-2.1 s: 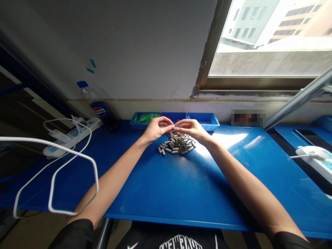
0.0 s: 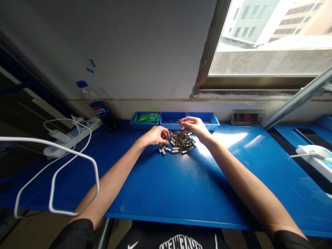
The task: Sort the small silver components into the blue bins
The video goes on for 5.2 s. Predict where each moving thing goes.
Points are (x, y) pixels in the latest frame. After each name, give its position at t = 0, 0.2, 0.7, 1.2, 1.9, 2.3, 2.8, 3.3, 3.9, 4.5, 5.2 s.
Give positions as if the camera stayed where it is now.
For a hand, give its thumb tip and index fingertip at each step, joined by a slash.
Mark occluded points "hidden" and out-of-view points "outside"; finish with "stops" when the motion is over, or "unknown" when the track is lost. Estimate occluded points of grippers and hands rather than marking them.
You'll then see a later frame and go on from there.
silver metal cylinder: (169, 141) (168, 141) (165, 137) (172, 128) hidden hidden hidden hidden hidden hidden hidden
silver metal cylinder: hidden hidden hidden hidden hidden (170, 141) (169, 132) (173, 130) (180, 121) hidden hidden
silver metal cylinder: hidden hidden hidden hidden hidden hidden hidden hidden (162, 143) (167, 135) (173, 128)
left hand: (169, 145)/(169, 140) (170, 144)/(168, 141) (163, 138)/(165, 136) (174, 130)/(169, 125) (170, 146)/(171, 141) (167, 144)/(169, 140) (170, 134)/(172, 132) (176, 132)/(173, 127) (160, 144)/(164, 144) (166, 140)/(171, 136) (176, 130)/(173, 130)
right hand: (181, 123)/(180, 122) (180, 123)/(180, 123) (180, 124)/(179, 124) (177, 131)/(175, 128) (183, 119)/(183, 119) (181, 121)/(181, 123) (179, 123)/(179, 125) (174, 131)/(173, 131) (182, 120)/(182, 120) (180, 124)/(180, 123) (177, 127)/(177, 125)

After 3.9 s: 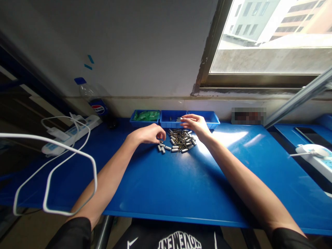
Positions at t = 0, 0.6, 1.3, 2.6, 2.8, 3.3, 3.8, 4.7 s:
silver metal cylinder: (162, 141) (167, 133) (173, 127) hidden hidden hidden hidden hidden
silver metal cylinder: hidden hidden hidden (165, 139) (165, 138) (172, 125) (174, 127) hidden
left hand: (160, 143)/(164, 143) (166, 138)/(171, 134) (176, 129)/(172, 129) (165, 141)/(165, 139) (163, 140)/(166, 136) (175, 125)/(171, 123) (177, 130)/(173, 123) (162, 138)/(168, 136)
right hand: (182, 119)/(182, 118) (180, 122)/(179, 122) (177, 125)/(177, 124) (182, 121)/(181, 120) (181, 121)/(181, 120) (178, 128)/(178, 124) (177, 127)/(175, 126) (183, 121)/(182, 119)

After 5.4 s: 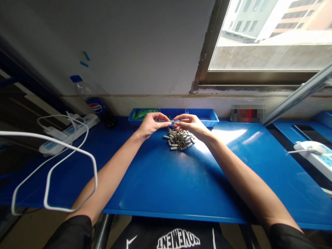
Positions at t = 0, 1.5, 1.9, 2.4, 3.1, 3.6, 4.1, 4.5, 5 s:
silver metal cylinder: (166, 138) (167, 130) (171, 122) (173, 124) hidden hidden hidden hidden hidden
silver metal cylinder: hidden hidden hidden (170, 142) (170, 142) (170, 142) (169, 142) (168, 140) (171, 124)
left hand: (174, 125)/(169, 121) (169, 133)/(171, 131) (174, 125)/(168, 122) (176, 128)/(171, 123) (168, 144)/(169, 142) (167, 142)/(169, 142) (167, 145)/(165, 144) (166, 144)/(165, 144) (174, 127)/(168, 122)
right hand: (176, 124)/(174, 121) (181, 119)/(180, 117) (176, 125)/(175, 122) (175, 125)/(174, 123) (180, 119)/(180, 116) (180, 120)/(180, 118) (180, 120)/(179, 118) (180, 120)/(179, 119) (176, 121)/(174, 122)

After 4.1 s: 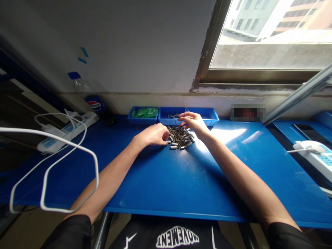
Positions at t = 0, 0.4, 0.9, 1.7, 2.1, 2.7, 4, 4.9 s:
silver metal cylinder: (169, 141) (167, 139) (171, 123) hidden hidden hidden hidden hidden
silver metal cylinder: (173, 147) (173, 147) (173, 147) (174, 146) (174, 147) (174, 126) hidden hidden
left hand: (166, 144)/(165, 142) (166, 143)/(164, 143) (174, 126)/(167, 121) (175, 148)/(175, 147) (172, 149)/(171, 150) (175, 128)/(174, 127) (166, 132)/(171, 131) (166, 132)/(165, 133)
right hand: (180, 118)/(179, 117) (179, 119)/(179, 118) (176, 120)/(174, 121) (183, 116)/(182, 113) (182, 117)/(181, 115) (181, 119)/(180, 117) (183, 116)/(184, 114) (184, 128)/(182, 126)

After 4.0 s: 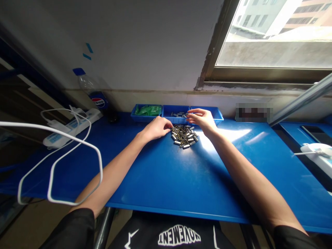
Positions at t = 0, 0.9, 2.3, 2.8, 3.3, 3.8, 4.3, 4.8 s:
small dark screw: hidden hidden (172, 128) (171, 124) (180, 123) (196, 112) hidden hidden
small dark screw: hidden hidden hidden hidden hidden hidden (173, 129) (178, 123)
left hand: (170, 130)/(174, 129) (169, 131)/(168, 132) (171, 130)/(172, 130) (171, 125)/(170, 126) (179, 123)/(178, 126) (171, 130)/(173, 130) (171, 130)/(171, 132) (180, 123)/(178, 122)
right hand: (187, 115)/(187, 113) (187, 126)/(185, 124) (198, 111)/(197, 110) (190, 119)/(189, 119) (184, 124)/(183, 122) (197, 113)/(196, 112) (190, 115)/(188, 115) (185, 130)/(180, 124)

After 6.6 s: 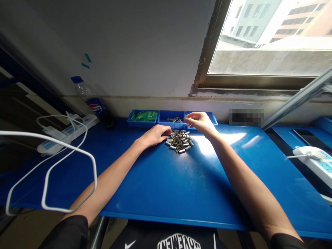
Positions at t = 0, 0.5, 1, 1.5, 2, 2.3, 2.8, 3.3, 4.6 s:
small dark screw: hidden (171, 134) (168, 130) (172, 127) (193, 117) hidden hidden hidden hidden
small dark screw: hidden hidden hidden hidden hidden (171, 135) (171, 130) (175, 127) hidden
left hand: (169, 138)/(171, 136) (168, 136)/(170, 137) (164, 133)/(166, 134) (172, 129)/(170, 126) (171, 137)/(174, 138) (171, 137)/(172, 138) (172, 131)/(171, 133) (176, 126)/(174, 127) (170, 136)/(173, 134)
right hand: (185, 120)/(184, 120) (185, 121)/(184, 121) (182, 124)/(181, 124) (179, 127)/(178, 126) (193, 119)/(193, 119) (192, 119)/(192, 117) (186, 126)/(185, 125) (177, 129)/(177, 127) (186, 124)/(185, 124)

